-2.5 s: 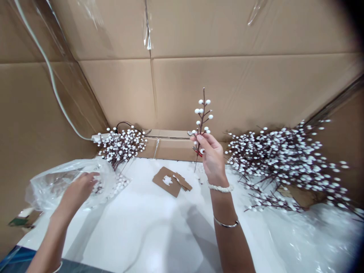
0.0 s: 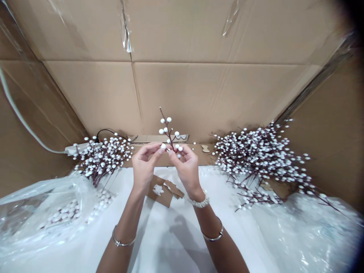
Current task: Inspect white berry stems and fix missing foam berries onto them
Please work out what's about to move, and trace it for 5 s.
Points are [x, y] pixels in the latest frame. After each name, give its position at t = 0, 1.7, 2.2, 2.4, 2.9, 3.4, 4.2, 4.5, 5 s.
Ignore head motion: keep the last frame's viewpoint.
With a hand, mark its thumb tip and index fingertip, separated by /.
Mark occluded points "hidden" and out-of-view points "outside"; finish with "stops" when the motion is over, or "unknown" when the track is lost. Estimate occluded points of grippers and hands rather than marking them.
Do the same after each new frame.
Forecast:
brown stem with white berries: [170, 138] [193, 141] [200, 139] [204, 138] [203, 139] [187, 142] [200, 147] [205, 148] [205, 147]
clear plastic bag of foam berries: [54, 212] hidden hidden [86, 147] [153, 141] [149, 138] stops
white foam berry: [163, 146] [184, 138] [192, 135] [196, 134] [195, 134] [180, 136] hidden hidden hidden
right hand: [169, 150]/[169, 149] [188, 141]/[185, 140] [196, 139]/[193, 138] [200, 138]/[196, 137] [199, 138]/[196, 138] [185, 141]/[183, 140] [205, 137]/[199, 135] [210, 136]/[206, 137] [207, 137]/[202, 137]

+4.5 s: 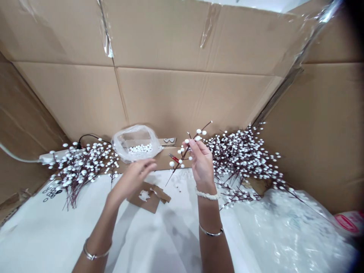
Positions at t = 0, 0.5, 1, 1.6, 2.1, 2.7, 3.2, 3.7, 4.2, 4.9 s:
brown stem with white berries: [185, 152] [185, 151] [185, 151] [183, 152] [160, 160] [156, 162] [158, 163] stops
white foam berry: hidden hidden hidden hidden [138, 143] [146, 145] stops
left hand: [155, 164]/[157, 163] [151, 149]/[148, 147] [151, 150]/[149, 146] [148, 142]/[146, 142] [139, 144]/[137, 137] [143, 145]/[145, 142] [145, 146]/[146, 146] stops
right hand: [189, 140]/[186, 141] [186, 141]/[183, 141] [186, 142]/[183, 141] [183, 142]/[180, 142] [159, 149]/[154, 150] [152, 155]/[148, 154] [154, 155]/[151, 155] stops

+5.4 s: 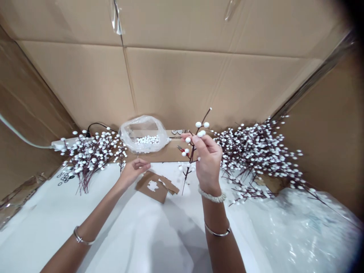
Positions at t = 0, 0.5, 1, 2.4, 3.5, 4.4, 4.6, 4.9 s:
brown stem with white berries: [193, 149] [191, 151] [191, 152] [192, 152] [168, 160] stops
white foam berry: [153, 163] [147, 178] [149, 180] [148, 180] [153, 142] [155, 144] stops
left hand: [153, 165]/[149, 165] [149, 178]/[146, 179] [149, 179]/[147, 179] [148, 179]/[146, 179] [150, 142]/[150, 142] [152, 144]/[151, 142] stops
right hand: [193, 136]/[188, 140] [191, 137]/[187, 141] [191, 137]/[187, 140] [192, 137]/[187, 141] [163, 149]/[159, 152] stops

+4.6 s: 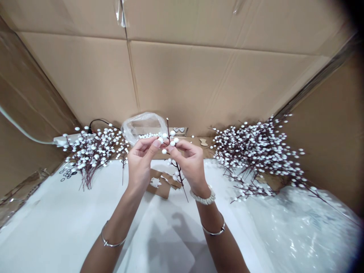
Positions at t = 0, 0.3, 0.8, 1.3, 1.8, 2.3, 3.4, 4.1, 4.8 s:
brown stem with white berries: [175, 158] [175, 158] [174, 158] [174, 159] [174, 159] [174, 158] [172, 157] [174, 153] [197, 160]
white foam berry: [161, 140] [161, 141] [162, 140] [161, 141] [159, 141] [160, 140] [161, 138] [170, 139] [188, 145]
left hand: [159, 141]/[157, 138] [160, 141]/[158, 139] [162, 142]/[159, 140] [160, 141]/[158, 139] [157, 139]/[157, 139] [158, 140]/[157, 139] [160, 140]/[157, 134] [177, 157]/[176, 157] [157, 127]/[155, 127]
right hand: [167, 147]/[166, 150] [168, 147]/[166, 150] [168, 147]/[165, 150] [167, 147]/[166, 153] [167, 149]/[165, 153] [167, 148]/[167, 154] [168, 144]/[164, 147] [184, 137]/[179, 134] [198, 133]/[193, 137]

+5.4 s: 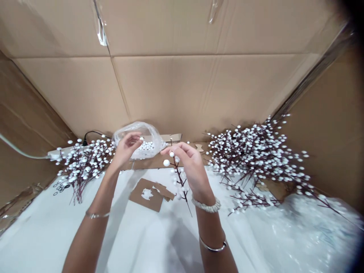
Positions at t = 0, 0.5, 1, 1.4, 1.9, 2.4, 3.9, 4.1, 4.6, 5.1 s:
brown stem with white berries: [179, 173] [155, 183] [155, 185] [160, 187] [161, 189] [160, 189] [158, 184] [159, 184] [162, 186] [162, 186]
white foam berry: [167, 163] [143, 179] [143, 179] [147, 182] [147, 183] [148, 181] [146, 179] [147, 180] stops
white foam berry: [142, 139] [140, 147] [144, 149] [146, 153] [146, 154] [144, 154] [143, 150] [144, 151] [146, 153] [147, 154]
left hand: [144, 140]/[143, 136] [140, 150]/[139, 143] [144, 152]/[142, 148] [147, 156]/[144, 151] [146, 157]/[144, 152] [145, 157]/[143, 153] [142, 152]/[141, 149] [144, 153]/[142, 150] [146, 156]/[145, 151] [147, 157]/[144, 153]
right hand: [171, 147]/[167, 154] [146, 159]/[148, 170] [148, 159]/[150, 169] [150, 162]/[153, 171] stops

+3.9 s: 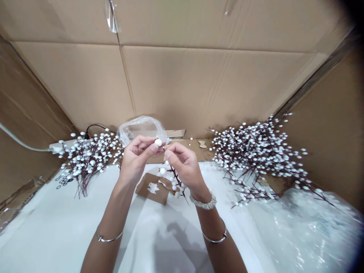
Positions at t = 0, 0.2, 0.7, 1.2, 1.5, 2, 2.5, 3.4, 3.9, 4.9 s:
brown stem with white berries: [175, 176] [176, 176] [179, 177] [179, 178] [178, 179] [177, 178] [176, 160] [71, 148] hidden hidden
white foam berry: [163, 171] [164, 172] [167, 175] [165, 174] [163, 173] [163, 171] [172, 152] hidden hidden hidden
white foam berry: [158, 143] [159, 143] [161, 146] [162, 147] [161, 147] [162, 147] [187, 131] hidden hidden hidden
left hand: [159, 144]/[156, 142] [160, 146]/[157, 142] [161, 149]/[159, 144] [163, 150]/[159, 145] [162, 149]/[158, 146] [162, 150]/[158, 145] [168, 167]/[172, 142] [76, 155]/[72, 158] unknown
right hand: [166, 151]/[167, 161] [166, 152]/[167, 162] [167, 154]/[170, 163] [166, 152]/[169, 162] [165, 151]/[166, 161] [166, 150]/[166, 160] [186, 137]/[180, 144] [187, 140]/[190, 136] [197, 136]/[200, 134] [225, 160]/[221, 156]

